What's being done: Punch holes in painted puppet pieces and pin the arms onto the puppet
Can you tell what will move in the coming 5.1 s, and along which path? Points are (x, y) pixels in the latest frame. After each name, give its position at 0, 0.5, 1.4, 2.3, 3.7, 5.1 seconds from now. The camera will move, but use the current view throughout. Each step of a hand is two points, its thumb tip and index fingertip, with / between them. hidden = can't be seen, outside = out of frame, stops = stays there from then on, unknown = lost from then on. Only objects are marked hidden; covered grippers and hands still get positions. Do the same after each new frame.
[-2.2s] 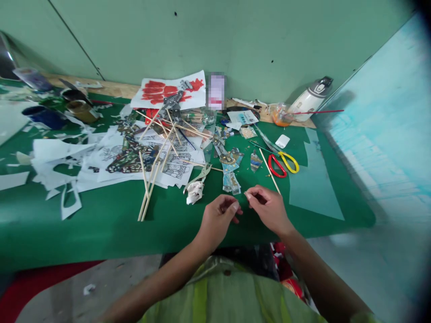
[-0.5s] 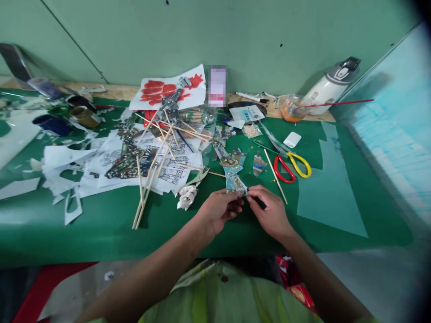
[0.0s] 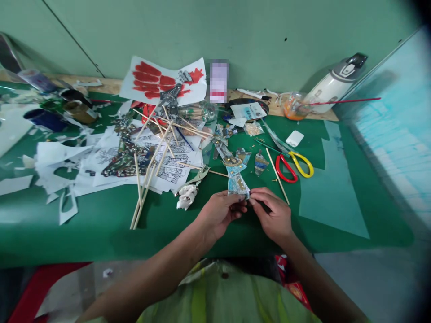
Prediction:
painted puppet body with blue skirt: (234, 163) (234, 163) (236, 165) (234, 165) (218, 162) (214, 160)
left hand: (245, 197)/(246, 198) (247, 197)/(247, 198) (247, 201)/(249, 202) (250, 200)/(251, 201) (248, 194)/(243, 194) (241, 193)/(239, 190)
right hand: (253, 200)/(248, 200) (253, 198)/(249, 200) (254, 200)/(251, 203) (256, 200)/(252, 202) (250, 194)/(249, 197) (245, 191)/(244, 193)

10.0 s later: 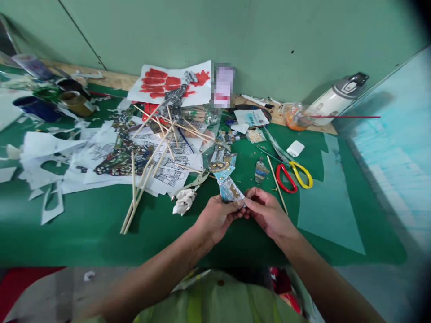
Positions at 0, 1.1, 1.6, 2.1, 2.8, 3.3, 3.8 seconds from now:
painted puppet body with blue skirt: (222, 165) (233, 186) (232, 184) (230, 190) (232, 203) (232, 206) (237, 212)
left hand: (248, 204)/(244, 202) (219, 189)/(228, 199) (228, 169)/(233, 169) (231, 176)/(233, 173) (239, 205)/(234, 170) (236, 212)/(240, 188) (234, 216)/(238, 193)
right hand: (245, 199)/(249, 201) (237, 175)/(238, 176) (247, 188)/(241, 196) (257, 199)/(255, 203) (245, 238)/(250, 251) (245, 187)/(247, 183) unknown

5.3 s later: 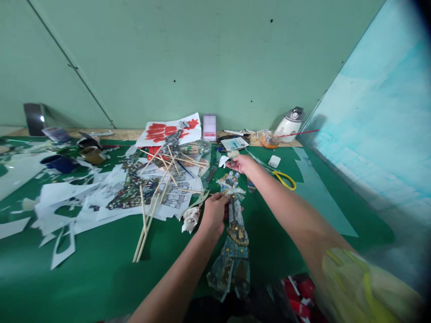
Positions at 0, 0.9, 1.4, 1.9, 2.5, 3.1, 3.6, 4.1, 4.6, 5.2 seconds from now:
painted puppet body with blue skirt: (235, 230) (238, 213) (236, 211) (235, 208) (236, 209) (233, 211) (232, 212) (232, 212) (233, 212) (235, 224)
left hand: (232, 196)/(228, 196) (231, 181)/(235, 179) (240, 187)/(235, 181) (236, 186)/(235, 178) (225, 181)/(235, 177) (231, 181)/(231, 182) (233, 186)/(229, 182) (230, 185)/(228, 182) (235, 189)/(231, 182) (241, 198)/(243, 192)
right hand: (231, 159)/(229, 157) (234, 171)/(237, 174) (238, 169)/(239, 173) (237, 172)/(239, 177) (238, 175)/(240, 179) (245, 172)/(242, 170) (254, 182)/(246, 171) (256, 180)/(254, 179) (268, 162)/(265, 162) (274, 176)/(272, 176)

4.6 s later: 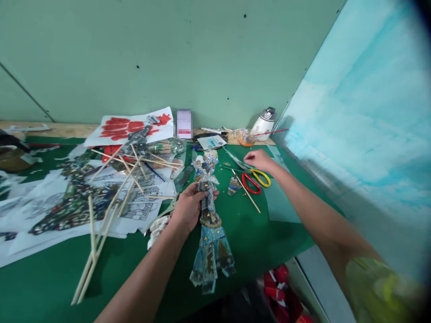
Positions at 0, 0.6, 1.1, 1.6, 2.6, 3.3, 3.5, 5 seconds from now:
painted puppet body with blue skirt: (210, 218) (213, 231) (212, 227) (206, 221) (211, 214) (210, 214) (210, 214) (212, 210)
translucent painted puppet arm piece: (185, 177) (185, 177) (185, 177) (180, 180) (221, 197) (218, 197) (218, 195) (224, 183)
left hand: (212, 192)/(207, 185) (219, 202)/(221, 195) (220, 198)/(217, 195) (208, 190)/(205, 186) (210, 190)/(206, 181) (211, 189)/(206, 182) (208, 190)/(204, 183) (210, 192)/(209, 181)
right hand: (245, 162)/(243, 162) (251, 175)/(250, 175) unknown

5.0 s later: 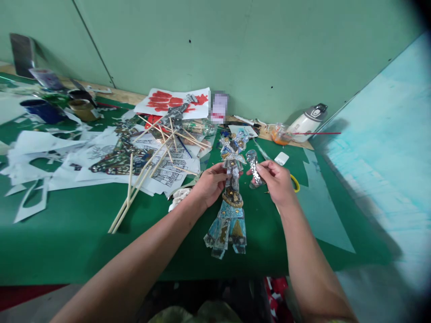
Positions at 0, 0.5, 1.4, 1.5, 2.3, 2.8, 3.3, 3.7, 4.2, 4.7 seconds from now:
painted puppet body with blue skirt: (232, 194) (230, 194) (230, 196) (230, 196) (231, 196) (230, 198) (227, 201) stops
translucent painted puppet arm piece: (254, 170) (246, 178) (246, 181) (246, 181) (245, 182) (244, 182) (238, 184) stops
right hand: (258, 166)/(257, 171) (247, 174)/(249, 180) (243, 176)/(246, 183) (242, 177)/(246, 183) (242, 178)/(245, 184) (241, 179)/(243, 186) (238, 177)/(241, 186) stops

